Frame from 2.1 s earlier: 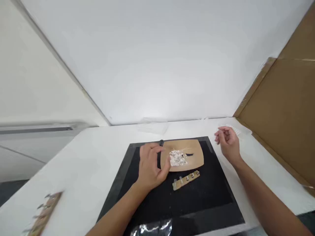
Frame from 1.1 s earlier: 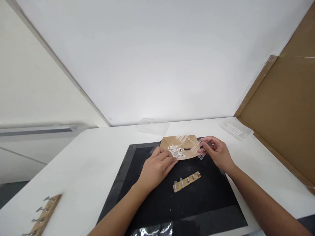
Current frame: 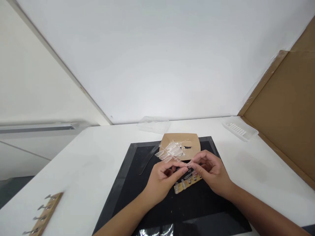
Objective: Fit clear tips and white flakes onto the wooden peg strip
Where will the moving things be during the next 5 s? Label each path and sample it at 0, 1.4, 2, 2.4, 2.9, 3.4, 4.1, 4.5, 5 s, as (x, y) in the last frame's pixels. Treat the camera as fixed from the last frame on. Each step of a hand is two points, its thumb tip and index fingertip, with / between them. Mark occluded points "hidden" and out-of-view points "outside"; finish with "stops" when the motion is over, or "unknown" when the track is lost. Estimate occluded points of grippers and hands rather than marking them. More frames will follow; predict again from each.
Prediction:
strip of clear nail tips: (173, 155) (173, 156) (177, 163) (178, 167) (177, 161) (174, 162) (172, 158) (171, 171) (173, 166)
left hand: (186, 169)/(187, 168) (186, 168)/(186, 167) (189, 173)/(190, 172) (190, 177)/(190, 176) (188, 174)/(187, 173) (187, 172)/(189, 168) (185, 169)/(187, 166) (187, 172)/(191, 170) (188, 172)/(190, 168)
right hand: (192, 166)/(194, 163) (190, 169)/(192, 163) (191, 167)/(190, 166) (189, 171)/(189, 169) (190, 171)/(190, 163) (191, 174)/(195, 173) (190, 177)/(191, 170) (189, 170)/(184, 164) (190, 171)/(189, 168)

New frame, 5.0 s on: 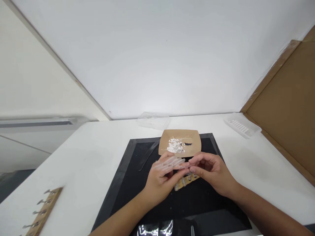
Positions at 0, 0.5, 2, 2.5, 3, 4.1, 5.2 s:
strip of clear nail tips: (172, 164) (173, 160) (200, 128) hidden hidden hidden hidden
black nail file: (148, 155) (148, 155) hidden (152, 149) (151, 150) (170, 139) (172, 141)
single clear nail tip: hidden (196, 156) hidden hidden (217, 137) (178, 139) (172, 144)
left hand: (188, 170)/(190, 166) (185, 166)/(184, 167) (167, 148)/(163, 146) (146, 151)/(140, 157) (150, 152)/(145, 160) (168, 144)/(168, 154) (169, 149)/(168, 162)
right hand: (190, 169)/(189, 165) (199, 159)/(197, 159) (214, 136)/(211, 138) (228, 134)/(229, 131) (217, 132)/(216, 135) (180, 136)/(183, 143) (173, 140)/(178, 146)

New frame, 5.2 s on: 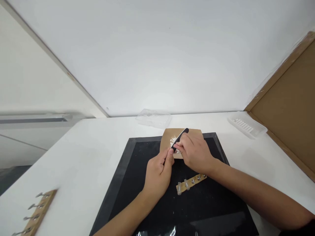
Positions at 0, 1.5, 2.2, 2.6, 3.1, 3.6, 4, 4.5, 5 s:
single clear nail tip: (175, 145) (181, 136) (181, 135) (177, 142) (177, 144) (176, 141) (174, 145) (173, 146) (175, 139)
left hand: (172, 150)/(171, 165) (170, 150)/(172, 149) (174, 151)/(177, 147) (174, 150)/(179, 148) (175, 152)/(178, 166) (174, 151)/(176, 165) (174, 151)/(177, 163) (172, 149)/(174, 165) (173, 150)/(174, 166)
right hand: (177, 142)/(182, 147) (183, 134)/(188, 141) (185, 133)/(188, 140) (178, 138)/(183, 144) (178, 139)/(183, 144) (177, 140)/(183, 145) (176, 142)/(182, 147) (174, 143)/(180, 148) (177, 138)/(183, 144)

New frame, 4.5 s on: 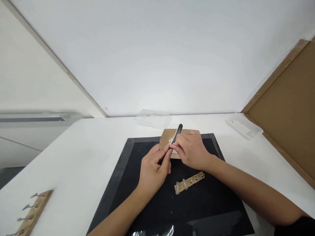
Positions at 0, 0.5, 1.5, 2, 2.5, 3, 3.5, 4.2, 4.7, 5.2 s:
black nail file: (172, 142) (172, 143) (168, 141) (146, 144) (146, 159) stops
single clear nail tip: (171, 146) (174, 139) (175, 138) (192, 147) (191, 177) (194, 178) (195, 184) (193, 182) (192, 180) (192, 180)
left hand: (171, 149)/(172, 164) (171, 150)/(172, 165) (167, 147)/(170, 144) (144, 148)/(143, 150) (183, 164)/(179, 171) (194, 180)/(193, 181) (195, 185)/(192, 189) (189, 178)/(179, 188) (186, 186)/(184, 186) (187, 188)/(185, 189)
right hand: (172, 142)/(179, 148) (175, 138)/(182, 144) (176, 137)/(181, 142) (194, 145)/(201, 150) (195, 174)/(206, 184) (197, 182)/(205, 194) (195, 182)/(205, 190) (190, 192)/(194, 177) (189, 190)/(192, 176) (188, 189)/(192, 176)

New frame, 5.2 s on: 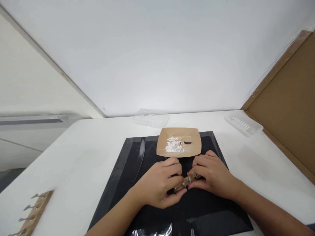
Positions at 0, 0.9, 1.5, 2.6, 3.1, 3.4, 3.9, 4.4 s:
black nail file: (140, 159) (140, 159) (140, 159) (140, 159) (140, 159) (140, 159) (141, 151) (142, 150)
single clear nail tip: (192, 233) (192, 233) (192, 233) hidden (191, 194) (194, 179) (195, 169) (200, 152)
left hand: (185, 188)/(182, 188) (187, 187)/(192, 184) (181, 179)/(191, 174) (169, 163)/(175, 165) (141, 138)/(140, 140) (142, 139)/(142, 141) (140, 156)/(133, 165) (137, 156)/(137, 163)
right hand: (186, 188)/(190, 175) (185, 185)/(192, 177) (188, 195)/(192, 174) (193, 233)/(190, 234) (195, 200)/(187, 200) (198, 181)/(197, 185) (199, 166)/(202, 171) (201, 152)/(202, 156)

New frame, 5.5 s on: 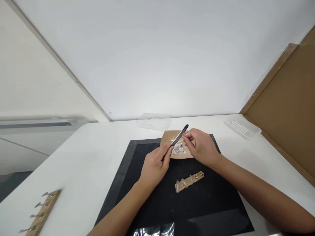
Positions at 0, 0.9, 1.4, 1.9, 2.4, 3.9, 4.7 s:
black nail file: (176, 140) (174, 139) (174, 140) (174, 138) (174, 140) (170, 144) (170, 143)
single clear nail tip: (183, 136) (179, 136) (178, 139) (178, 136) (177, 141) (179, 137) (178, 137)
left hand: (172, 149)/(175, 143) (171, 148)/(172, 144) (172, 149)/(173, 146) (171, 149)/(172, 146) (171, 149)/(171, 145) (169, 148)/(174, 147) (171, 150)/(174, 157)

